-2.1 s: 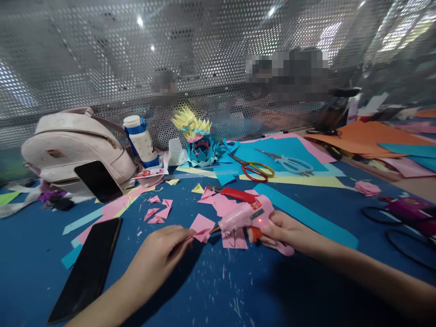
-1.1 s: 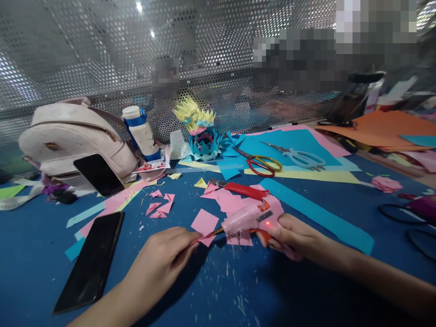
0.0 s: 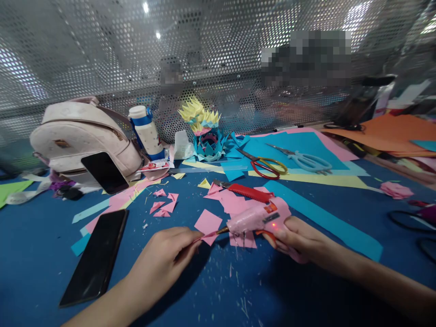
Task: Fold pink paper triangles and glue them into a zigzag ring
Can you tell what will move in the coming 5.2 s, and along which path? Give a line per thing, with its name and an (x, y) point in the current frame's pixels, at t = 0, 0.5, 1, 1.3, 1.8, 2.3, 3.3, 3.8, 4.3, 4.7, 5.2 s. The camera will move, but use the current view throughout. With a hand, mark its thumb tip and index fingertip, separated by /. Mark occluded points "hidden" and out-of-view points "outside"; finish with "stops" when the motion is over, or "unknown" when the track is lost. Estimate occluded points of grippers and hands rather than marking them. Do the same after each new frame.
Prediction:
pink hot glue gun: (265, 217) (267, 216) (269, 216) (271, 211) (270, 216) (271, 215) (306, 190) (371, 194) (380, 198) stops
chain of folded pink paper triangles: (208, 237) (207, 236) (205, 231) (206, 231) (204, 231) (206, 233) (214, 246) (220, 257) (222, 257) (221, 260) (220, 270)
left hand: (199, 240)/(207, 244) (198, 239)/(206, 243) (194, 235)/(201, 237) (195, 235)/(203, 238) (195, 234)/(203, 238) (195, 237)/(203, 242) (203, 247)/(213, 250) (209, 256)/(220, 258) (211, 257)/(222, 259) (209, 259)/(217, 261) (207, 267)/(216, 264)
right hand: (269, 228)/(279, 250) (270, 227)/(276, 248) (270, 227)/(275, 248) (271, 224)/(275, 245) (277, 225)/(274, 246) (272, 224)/(273, 247) (301, 199)/(304, 223) (373, 198)/(364, 205) outside/(432, 179) (229, 213)/(225, 214) (161, 214)/(164, 211)

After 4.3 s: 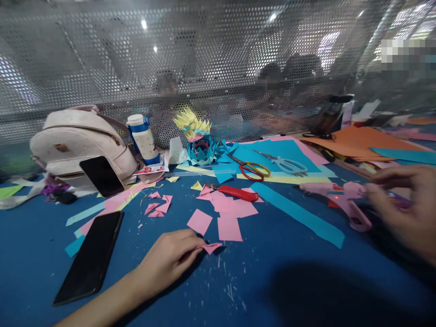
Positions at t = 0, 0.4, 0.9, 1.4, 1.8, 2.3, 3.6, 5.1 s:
chain of folded pink paper triangles: (211, 247) (209, 250) (209, 258) (209, 259) (207, 251) (203, 242) (200, 236) (202, 239)
folded pink paper triangle: (156, 214) (156, 214) (153, 214) (190, 211) (212, 210) (215, 215) (212, 232) (212, 238)
left hand: (201, 247)/(211, 250) (199, 249)/(207, 251) (197, 255)/(206, 254) (196, 256)/(207, 255) (196, 248)/(207, 250) (192, 241)/(203, 241) (196, 238)/(198, 246) (197, 238)/(196, 254)
right hand: (369, 181)/(368, 175) (217, 208)/(214, 210) (155, 213)/(159, 211) (192, 211)/(195, 209) (214, 214)/(219, 211) (214, 214)/(221, 218) (211, 231)/(214, 232) (212, 238)/(216, 240)

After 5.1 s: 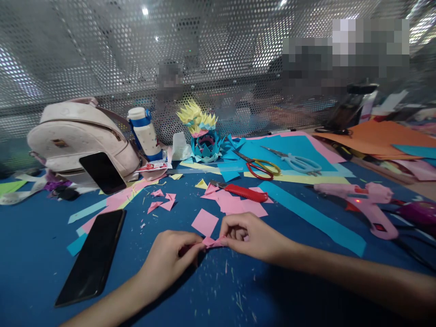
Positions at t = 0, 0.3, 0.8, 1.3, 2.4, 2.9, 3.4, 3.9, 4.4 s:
chain of folded pink paper triangles: (208, 243) (208, 243) (206, 248) (209, 252) (211, 303) (205, 263) (208, 262) (204, 257) (205, 255)
folded pink paper triangle: (219, 243) (219, 243) (217, 247) (219, 252) (226, 301) (215, 260) (215, 261) (213, 257) (213, 256)
left hand: (203, 242)/(202, 258) (204, 243)/(202, 260) (210, 248)/(210, 251) (210, 248)/(204, 261) (197, 288)/(198, 303) (202, 251)/(202, 253) (204, 267)/(209, 267) (201, 264)/(208, 264) (201, 262)/(209, 263)
right hand: (219, 242)/(224, 245) (219, 242)/(223, 244) (218, 246)/(223, 246) (220, 255)/(226, 256) (225, 270)/(221, 277) (218, 261)/(218, 258) (218, 263)/(217, 261) (218, 264)/(219, 263) (220, 264)/(221, 264)

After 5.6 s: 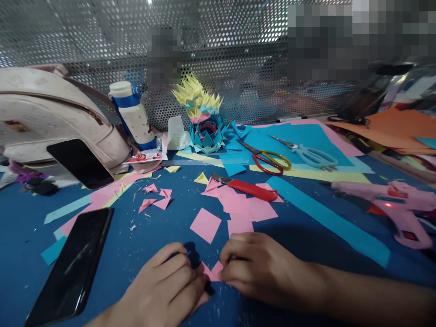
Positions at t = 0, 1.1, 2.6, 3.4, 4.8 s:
red utility knife: (249, 189) (249, 189) (245, 178) (252, 273) (253, 263)
left hand: (209, 285)/(209, 278) (207, 286)/(208, 280) (206, 288)/(208, 283) (204, 291)/(207, 290) (204, 291)/(207, 289)
right hand: (227, 277)/(223, 277) (228, 278)/(223, 278) (248, 184)/(244, 176) (250, 302)/(233, 284) (254, 291)/(226, 283)

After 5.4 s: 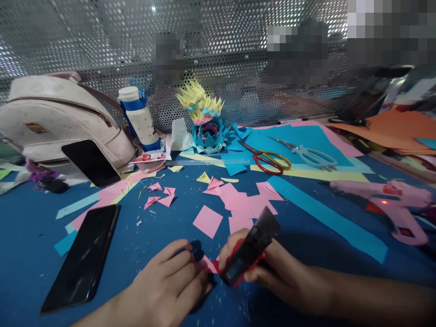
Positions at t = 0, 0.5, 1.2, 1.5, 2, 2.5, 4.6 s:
chain of folded pink paper triangles: (208, 264) (206, 263) (206, 265) (213, 270) (212, 271) (205, 275) (208, 270)
red utility knife: (248, 250) (251, 262) (250, 265) (256, 228) (236, 202) (240, 200) (240, 200)
left hand: (208, 278)/(210, 276) (212, 287)/(212, 276) (215, 298)/(213, 273) (211, 271)/(210, 265) (211, 269)/(209, 268) (203, 273)/(202, 275) (205, 268)/(202, 288)
right hand: (244, 274)/(225, 271) (252, 288)/(227, 273) (243, 289)/(227, 277) (249, 234)/(243, 230) (238, 206)/(233, 197) (236, 233)/(228, 228) (362, 218)/(382, 212)

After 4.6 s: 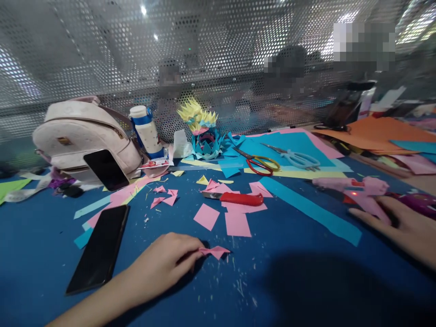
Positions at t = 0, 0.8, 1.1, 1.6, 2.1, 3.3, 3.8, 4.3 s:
pink hot glue gun: (358, 190) (254, 193) (250, 211) (249, 206) (247, 204) stops
chain of folded pink paper triangles: (206, 252) (188, 215) stops
folded pink paper triangle: (219, 252) (197, 214) stops
left hand: (204, 249)/(202, 267) (182, 217)/(185, 218) stops
right hand: (341, 210)/(359, 204) (243, 214)/(257, 230) (240, 230)/(249, 236) (243, 223)/(264, 246) (241, 220)/(264, 246) (239, 219)/(267, 244) (240, 218)/(267, 244) (239, 217)/(266, 241)

